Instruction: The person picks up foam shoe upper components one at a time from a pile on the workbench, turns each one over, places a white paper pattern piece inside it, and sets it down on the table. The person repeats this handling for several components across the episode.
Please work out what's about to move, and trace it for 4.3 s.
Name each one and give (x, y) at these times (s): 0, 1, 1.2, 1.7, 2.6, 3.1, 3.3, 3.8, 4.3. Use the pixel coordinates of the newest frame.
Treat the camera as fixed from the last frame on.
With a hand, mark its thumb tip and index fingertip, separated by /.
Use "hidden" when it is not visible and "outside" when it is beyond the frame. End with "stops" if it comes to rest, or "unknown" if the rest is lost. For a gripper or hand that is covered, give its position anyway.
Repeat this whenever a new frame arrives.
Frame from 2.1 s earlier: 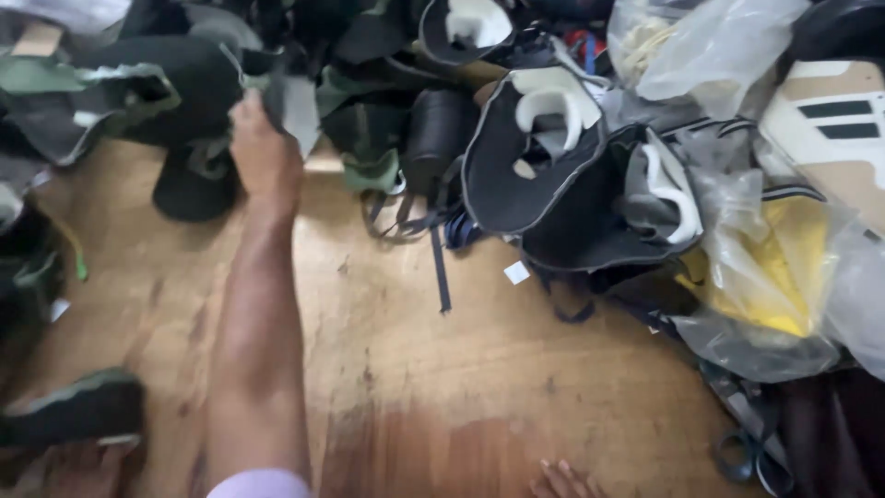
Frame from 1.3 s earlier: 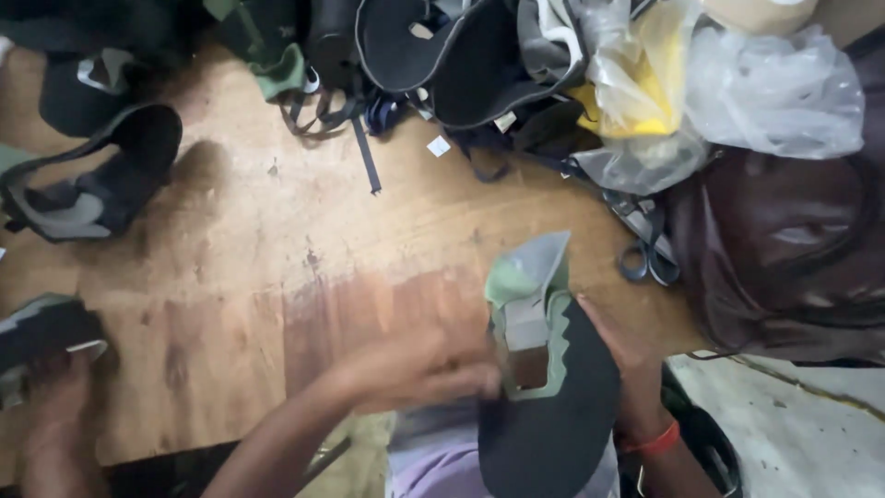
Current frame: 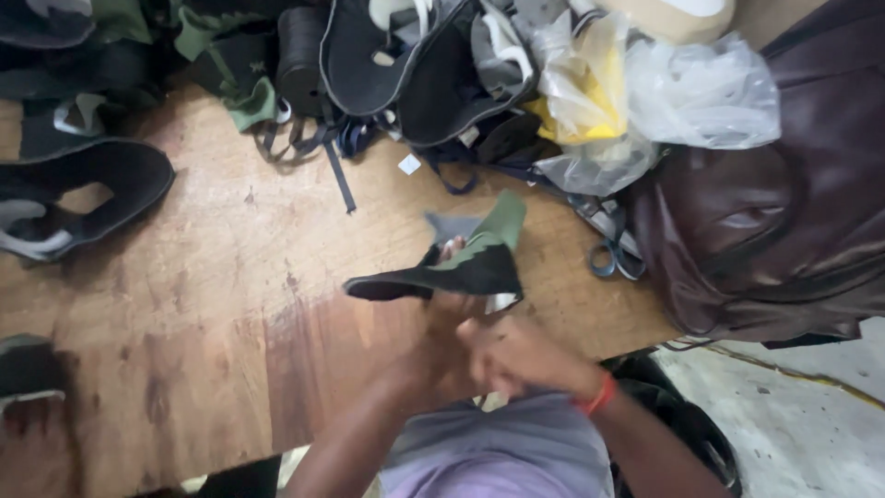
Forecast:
black and green shoe upper: (456, 266) (497, 240) (500, 242) (511, 209) (509, 236) (507, 264) (502, 260) (510, 221) (493, 240)
left hand: (477, 275)/(478, 247) (476, 293)/(479, 285) (500, 299)/(499, 260) (511, 291)/(502, 252) (501, 290)/(500, 262) (490, 304)/(493, 286) (508, 296)/(510, 279) (496, 274)/(497, 273) (467, 300)/(483, 288)
right hand: (471, 328)/(485, 348) (508, 275)/(522, 262) (519, 269)/(521, 260) (508, 242)/(505, 237) (504, 244)/(503, 235) (501, 269)/(501, 245) (496, 271)/(490, 255) (504, 296)/(495, 278) (501, 300)/(507, 279)

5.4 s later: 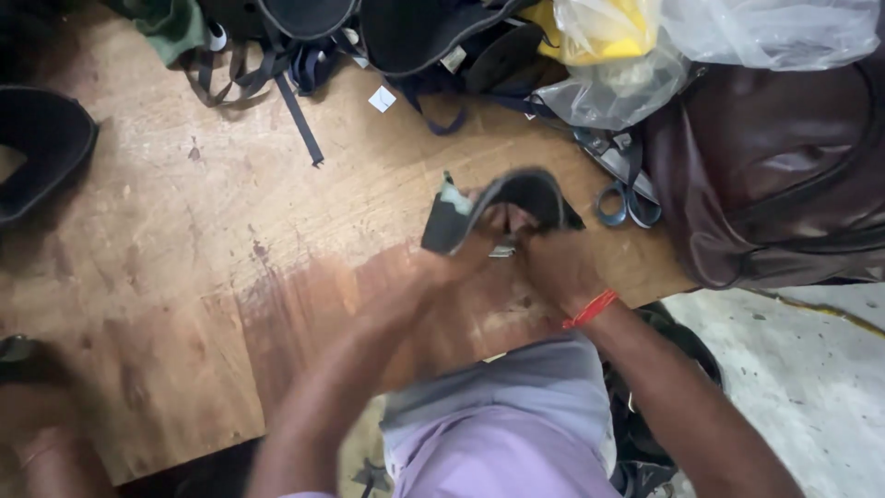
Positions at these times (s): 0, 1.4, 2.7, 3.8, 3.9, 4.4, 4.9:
black and green shoe upper: (501, 208) (503, 237) (531, 202) (475, 200) (479, 199) (506, 196) (495, 208)
left hand: (500, 215)/(504, 217) (492, 248)/(524, 213) (561, 301)/(557, 299) (488, 242)/(480, 227) (506, 225)/(493, 207) (527, 215)/(519, 209) (513, 213)/(514, 201)
right hand: (522, 239)/(514, 222) (520, 274)/(488, 230) (496, 237)/(492, 196) (504, 206)/(512, 195) (514, 208)/(522, 202) (559, 211)/(566, 210) (540, 211)/(539, 194)

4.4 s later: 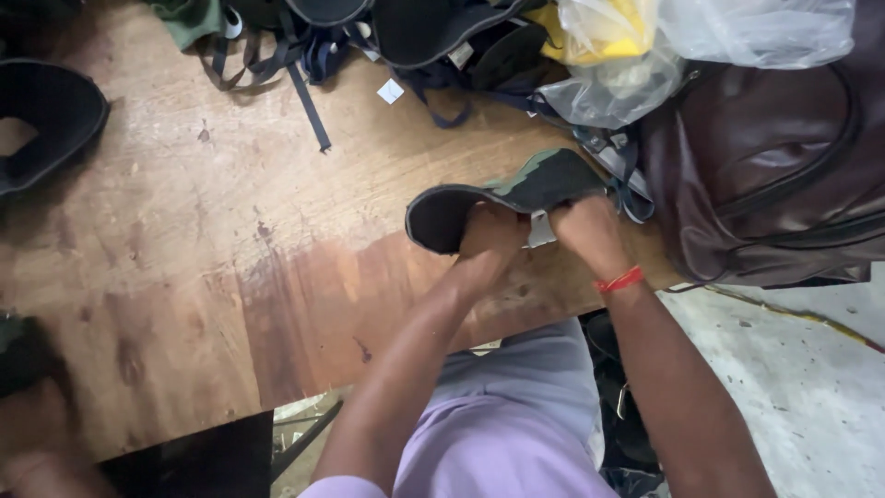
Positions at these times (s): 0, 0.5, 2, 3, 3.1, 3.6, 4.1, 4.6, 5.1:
black and green shoe upper: (505, 196) (494, 207) (478, 209) (470, 219) (470, 217) (463, 218) (474, 209) (478, 211) (482, 200)
left hand: (525, 216)/(517, 210) (511, 213)/(512, 201) (499, 213)/(507, 197) (473, 244)/(474, 236) (473, 240)/(477, 231) (478, 238)/(476, 232) (482, 226)/(486, 205) (474, 228)/(477, 206) (494, 225)/(495, 211)
right hand: (557, 212)/(564, 211) (539, 210)/(537, 194) (530, 234)/(524, 215) (524, 236)/(518, 229) (523, 236)/(520, 231) (523, 256)/(533, 259) (521, 246)/(530, 247) (531, 250)/(525, 231) (525, 238)/(526, 238)

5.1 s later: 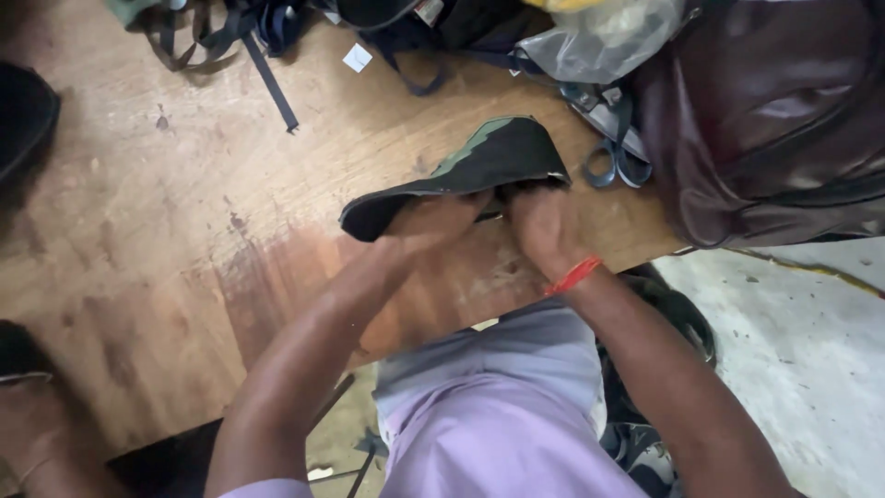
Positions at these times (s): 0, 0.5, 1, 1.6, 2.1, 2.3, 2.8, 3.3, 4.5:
black and green shoe upper: (470, 170) (460, 171) (472, 190) (472, 180) (475, 177) (477, 185) (461, 187) (503, 170) (513, 177)
left hand: (484, 197)/(484, 182) (469, 183)/(474, 153) (472, 211)/(474, 180) (460, 218)/(459, 200) (502, 279)/(499, 223) (484, 263)/(491, 225) (516, 252)/(518, 205) (507, 231)/(478, 171) (466, 192)/(452, 128)
right hand: (517, 208)/(519, 208) (516, 212)/(508, 193) (522, 234)/(525, 225) (484, 266)/(479, 200) (477, 229)/(481, 225) (505, 226)/(507, 220) (509, 181)/(494, 146) (497, 243)/(483, 197) (489, 197)/(483, 152)

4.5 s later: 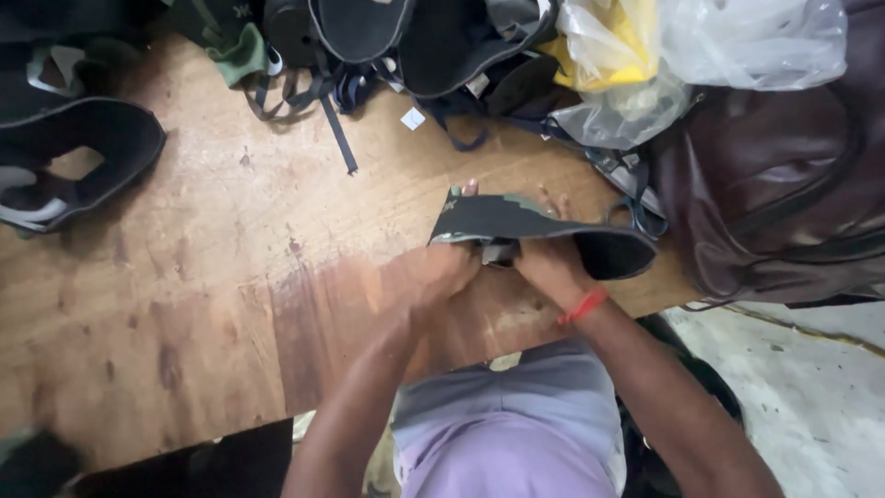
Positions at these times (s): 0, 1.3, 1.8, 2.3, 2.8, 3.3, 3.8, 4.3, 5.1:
black and green shoe upper: (526, 225) (515, 233) (523, 233) (521, 227) (527, 220) (519, 238) (525, 229) (538, 216) outside
left hand: (483, 236)/(473, 182) (480, 251)/(487, 228) (469, 297)/(461, 302) (505, 295)/(494, 244) (533, 306)/(510, 261) (526, 342)/(503, 317) (531, 337)/(515, 312) (458, 228)/(465, 182) (254, 11)/outside
right hand: (504, 242)/(500, 202) (514, 226)/(516, 214) (536, 258)/(524, 233) (532, 255)/(518, 229) (529, 271)/(503, 252) (474, 264)/(471, 261) (479, 262)/(465, 244) (481, 293)/(469, 270) (497, 287)/(501, 259)

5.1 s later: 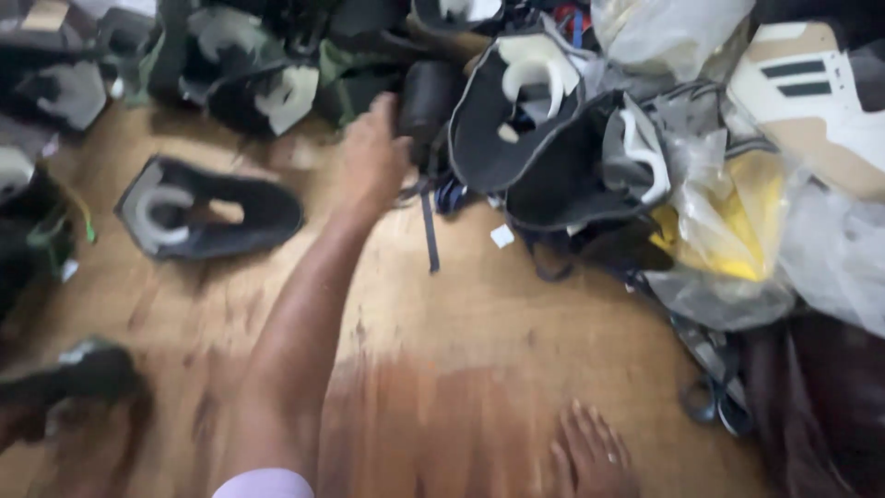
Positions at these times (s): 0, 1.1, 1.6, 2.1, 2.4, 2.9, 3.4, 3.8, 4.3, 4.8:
black and green shoe upper: (357, 86) (384, 101) hidden hidden hidden hidden hidden hidden hidden hidden
black and green shoe upper: hidden hidden (334, 35) (417, 241) (422, 317) (361, 445) (557, 489) (604, 471) outside outside
black and green shoe upper: hidden hidden hidden (517, 59) (561, 138) (536, 323) stops
left hand: (410, 143)/(391, 97) (378, 111)/(345, 61) (326, 49)/(321, 55) (484, 149)/(476, 103) (513, 249)/(524, 189) (449, 306)/(431, 300) outside/(631, 488) (572, 490)/(546, 427) outside/(559, 482) (613, 456)/(607, 393)

